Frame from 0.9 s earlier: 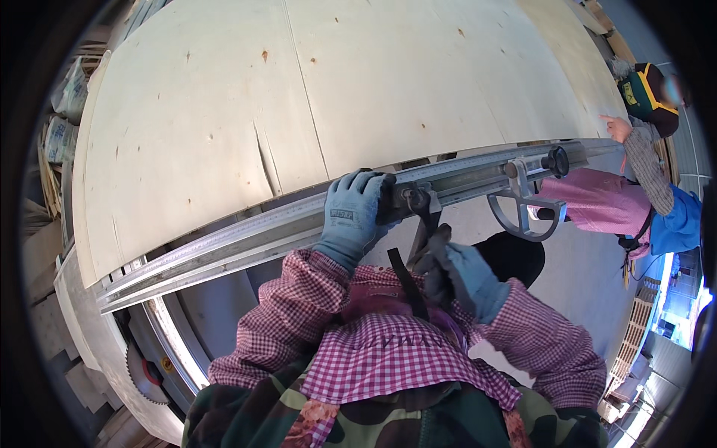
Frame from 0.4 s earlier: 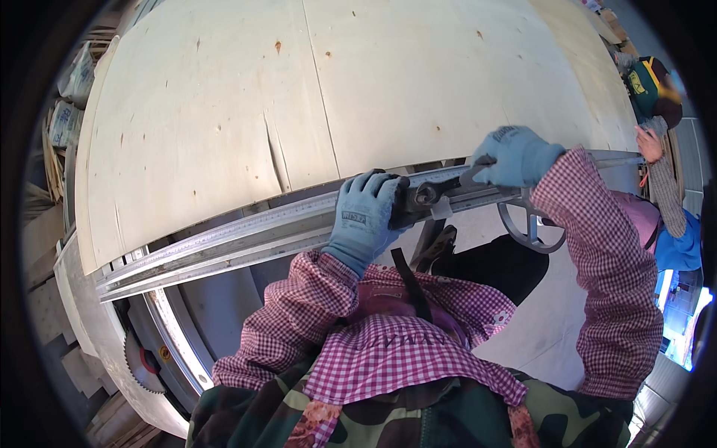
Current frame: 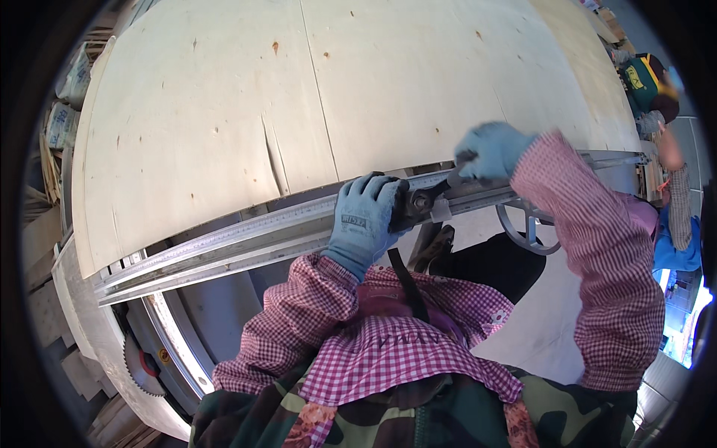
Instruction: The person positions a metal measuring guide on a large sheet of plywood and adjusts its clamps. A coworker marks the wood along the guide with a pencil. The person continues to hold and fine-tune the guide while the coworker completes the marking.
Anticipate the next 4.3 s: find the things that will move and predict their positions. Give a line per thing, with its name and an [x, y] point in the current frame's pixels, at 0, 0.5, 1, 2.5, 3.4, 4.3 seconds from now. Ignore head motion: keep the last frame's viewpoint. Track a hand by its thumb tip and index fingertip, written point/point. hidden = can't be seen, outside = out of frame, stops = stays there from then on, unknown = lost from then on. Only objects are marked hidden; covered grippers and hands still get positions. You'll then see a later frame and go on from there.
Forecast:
dark metal wrench: [457, 175] [422, 245] [469, 199] [423, 246] [416, 247] [396, 251]
right hand: [458, 177]/[466, 171] [423, 240]/[404, 269] [482, 202]/[483, 197] [423, 246]/[404, 270] [412, 255]/[394, 264] [388, 273]/[378, 264]

